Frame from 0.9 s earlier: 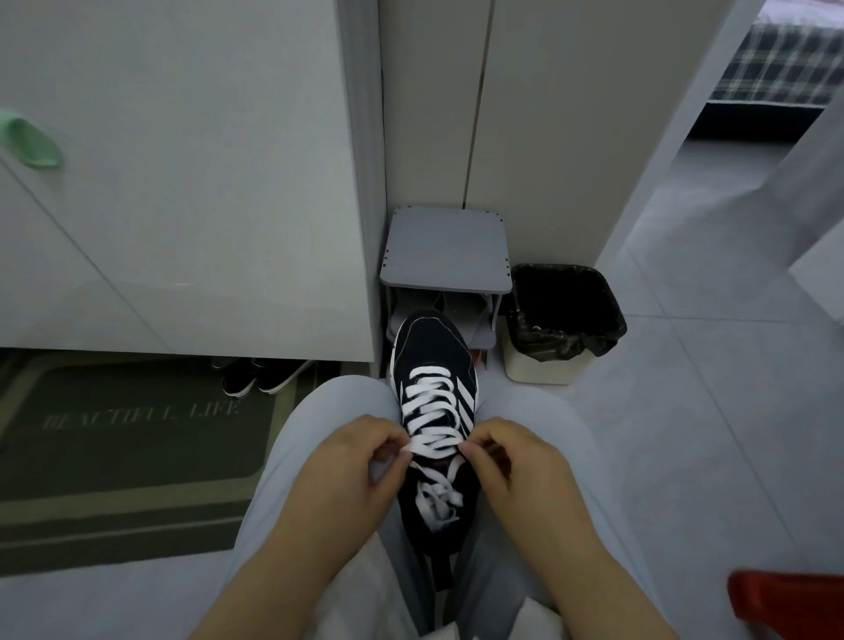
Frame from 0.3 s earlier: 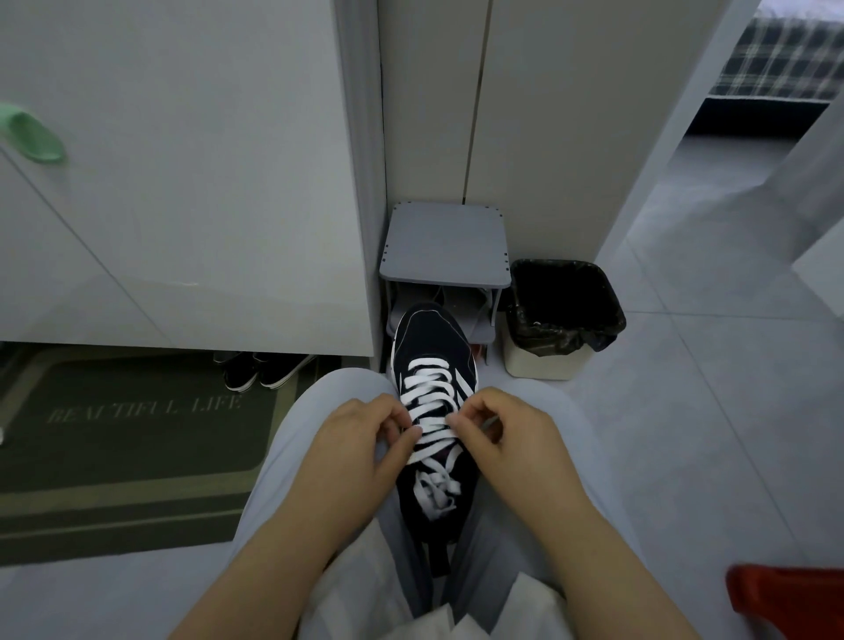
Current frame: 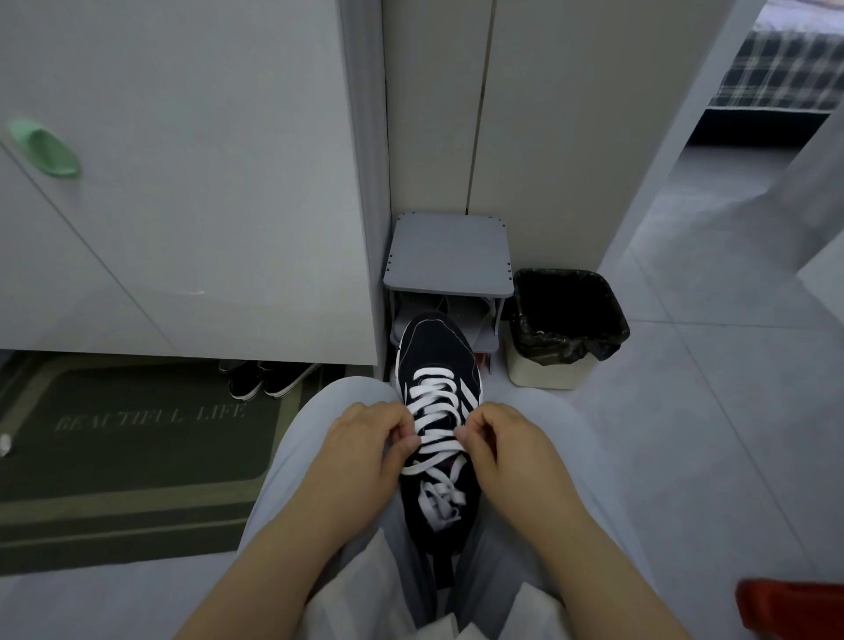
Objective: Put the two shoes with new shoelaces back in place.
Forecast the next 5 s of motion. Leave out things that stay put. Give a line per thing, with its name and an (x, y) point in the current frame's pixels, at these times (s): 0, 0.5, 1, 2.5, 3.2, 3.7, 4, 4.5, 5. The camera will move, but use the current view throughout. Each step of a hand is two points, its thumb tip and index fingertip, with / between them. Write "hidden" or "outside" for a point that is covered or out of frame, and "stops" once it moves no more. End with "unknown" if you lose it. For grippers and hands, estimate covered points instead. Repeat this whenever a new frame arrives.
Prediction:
left hand: (418, 435)/(412, 450) (425, 422)/(418, 434) (417, 422)/(410, 440) (415, 385)/(410, 403) (425, 395)/(409, 404) (410, 394)/(403, 402) (409, 396)/(399, 407) (425, 420)/(408, 430) (429, 441)/(406, 447)
right hand: (457, 425)/(471, 444) (451, 408)/(460, 423) (455, 418)/(466, 429) (451, 371)/(449, 377) (442, 382)/(451, 391) (450, 392)/(460, 396) (452, 395)/(459, 407) (457, 410)/(464, 423) (448, 432)/(460, 438)

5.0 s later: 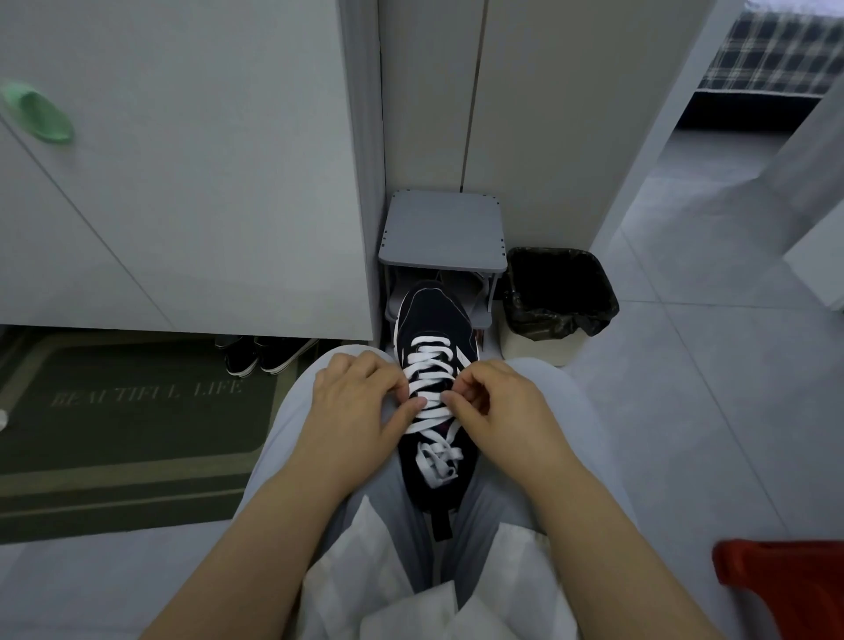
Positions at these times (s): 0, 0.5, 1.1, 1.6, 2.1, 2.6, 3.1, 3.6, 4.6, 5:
black sneaker with white laces: (434, 393) (435, 396) (435, 395) (435, 397) (435, 398) (438, 396) (475, 372) (465, 403) (504, 357) (509, 246)
black sneaker with white laces: hidden hidden hidden hidden hidden hidden (427, 405) (413, 422) (441, 351) (432, 232)
left hand: (424, 396)/(402, 404) (427, 423)/(404, 411) (415, 423)/(425, 421) (420, 449)/(402, 462) (424, 451)/(406, 463) (420, 417)/(391, 438) (469, 356)/(449, 371) (440, 455)/(391, 425) (447, 365)/(430, 349) (438, 248)/(413, 235)
right hand: (442, 390)/(454, 395) (449, 413)/(458, 407) (459, 459)/(459, 441) (473, 478)/(471, 463) (452, 485)/(459, 471) (451, 415)/(468, 397) (448, 407)/(489, 381) (452, 435)/(459, 424) (496, 379)/(512, 347) (496, 270)/(533, 238)

